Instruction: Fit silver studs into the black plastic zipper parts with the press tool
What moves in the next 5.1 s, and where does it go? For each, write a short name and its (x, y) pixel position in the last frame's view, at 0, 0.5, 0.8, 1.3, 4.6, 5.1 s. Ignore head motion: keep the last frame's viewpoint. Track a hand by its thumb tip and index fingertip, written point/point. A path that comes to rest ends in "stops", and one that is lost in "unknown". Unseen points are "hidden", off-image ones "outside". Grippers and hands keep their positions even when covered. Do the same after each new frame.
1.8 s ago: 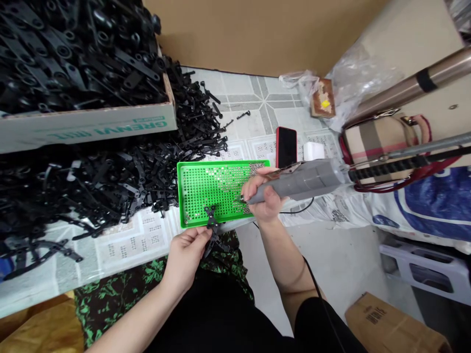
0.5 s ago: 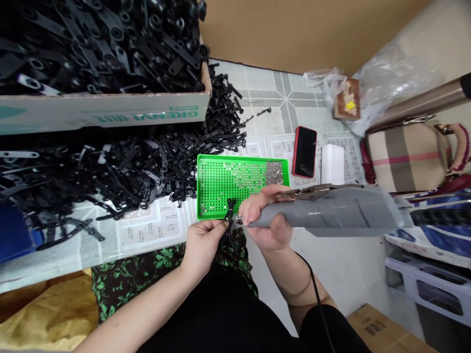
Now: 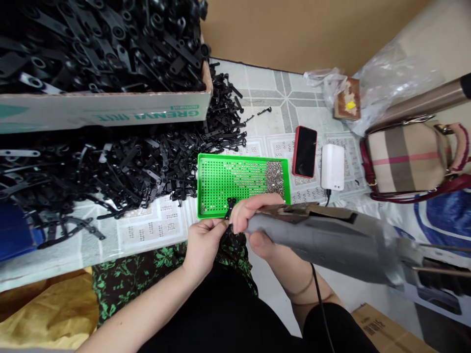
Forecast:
grey electric press tool: (324, 238) (333, 191) (333, 195) (326, 206) hidden (307, 212)
left hand: (230, 220)/(227, 232) (237, 225)/(228, 222) (236, 224)/(227, 221) (234, 222)/(229, 221) outside outside
right hand: (251, 242)/(249, 209) (298, 196)/(290, 177) (294, 195)/(288, 178) (273, 202)/(279, 178) unknown

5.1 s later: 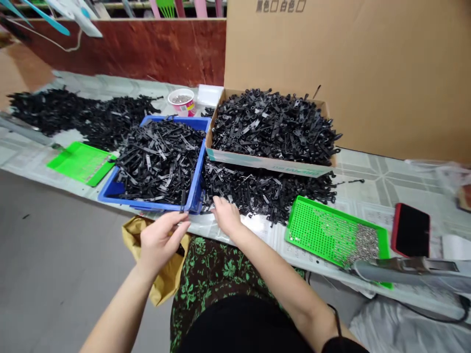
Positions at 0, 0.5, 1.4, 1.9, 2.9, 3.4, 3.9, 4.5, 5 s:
black plastic link assembly: (183, 205) (228, 224) (255, 227) (253, 234) (263, 231) (269, 231) (270, 223) (272, 226) (280, 231)
left hand: (184, 217)/(187, 215) (233, 227)/(231, 223) (260, 229)/(253, 230) (257, 228)/(253, 232) (268, 228)/(262, 237) (272, 237)/(271, 238) (276, 228)/(271, 222) (277, 225)/(273, 219) (288, 238)/(284, 231)
right hand: (213, 207)/(211, 200) (240, 222)/(243, 225) (264, 230)/(263, 235) (271, 221)/(270, 217) (273, 218)/(264, 222) (281, 211)/(276, 207) (309, 131)/(307, 116) (275, 223)/(272, 227) (281, 225)/(276, 217)

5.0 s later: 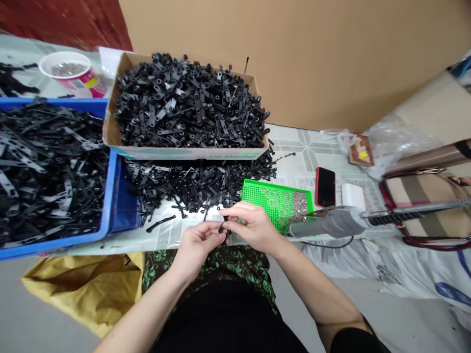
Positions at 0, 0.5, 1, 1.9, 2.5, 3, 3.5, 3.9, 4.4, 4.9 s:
grey electric press tool: (329, 224) (329, 224) (329, 224) (346, 207) (346, 218) (346, 221) (343, 223) (340, 234) (353, 210) (349, 211)
black plastic link assembly: (223, 229) (233, 235) (244, 233) (267, 232) (267, 232) (265, 231) (264, 230) (263, 228) stops
left hand: (231, 235)/(228, 227) (238, 239)/(236, 235) (249, 237)/(247, 240) (274, 228)/(266, 230) (273, 228)/(268, 234) (269, 228)/(267, 238) (268, 229)/(266, 238) (268, 229)/(265, 238) (270, 225)/(264, 232) (271, 225)/(266, 232)
right hand: (224, 222)/(217, 215) (230, 227)/(223, 220) (281, 239)/(280, 239) (332, 214)/(309, 195) (326, 218)/(319, 199) (324, 228)/(301, 207) (316, 231)/(298, 208) (291, 239)/(278, 212) (330, 212)/(320, 199) (326, 212)/(317, 200)

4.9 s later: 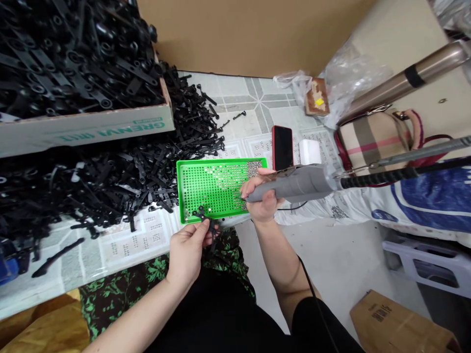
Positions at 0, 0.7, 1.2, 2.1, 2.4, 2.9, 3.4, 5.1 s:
grey electric press tool: (294, 184) (295, 190) (279, 207) (295, 182) (298, 177) (293, 182) (291, 194) (260, 199)
right hand: (270, 191)/(261, 174) (269, 192)/(266, 178) (261, 223)/(239, 195) unknown

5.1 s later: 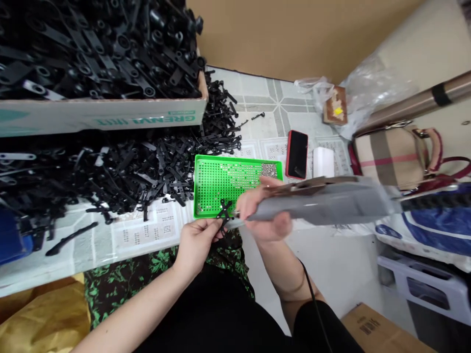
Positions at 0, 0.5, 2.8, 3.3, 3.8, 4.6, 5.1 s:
grey electric press tool: (320, 203) (322, 193) (296, 241) (294, 224) (292, 211) stops
black plastic link assembly: (224, 213) (226, 213) (200, 233) hidden hidden hidden hidden
black plastic link assembly: hidden hidden hidden hidden hidden (89, 252) (66, 269)
left hand: (225, 218)/(224, 229) (230, 226)/(224, 224) (197, 251)/(200, 258) outside unknown
right hand: (285, 215)/(261, 184) (295, 198)/(279, 180) (274, 261)/(278, 212) unknown

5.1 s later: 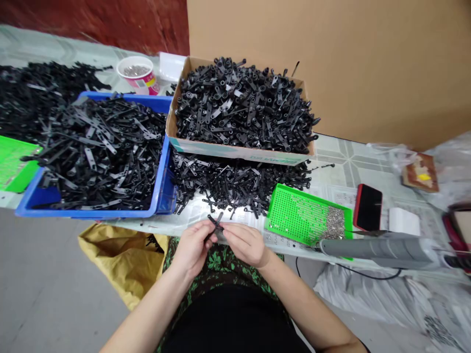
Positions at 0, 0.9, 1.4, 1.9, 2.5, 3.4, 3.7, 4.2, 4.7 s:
black plastic link assembly: (216, 225) (216, 229) (227, 227) (251, 235) (245, 217) (258, 222) (262, 221) (263, 227) (280, 236)
left hand: (219, 224)/(216, 227) (220, 226)/(218, 227) (227, 231)/(229, 233) (249, 240)/(249, 242) (248, 214)/(241, 209) (262, 231)/(257, 224) (266, 232)/(261, 224) (268, 235)/(262, 225) (287, 242)/(282, 245)
right hand: (230, 239)/(219, 234) (235, 216)/(231, 215) (229, 223)/(226, 228) (283, 117)/(279, 117) (258, 184)/(249, 190) (259, 223)/(252, 210) (266, 220)/(260, 206) (265, 223)/(257, 210) (345, 260)/(345, 271)

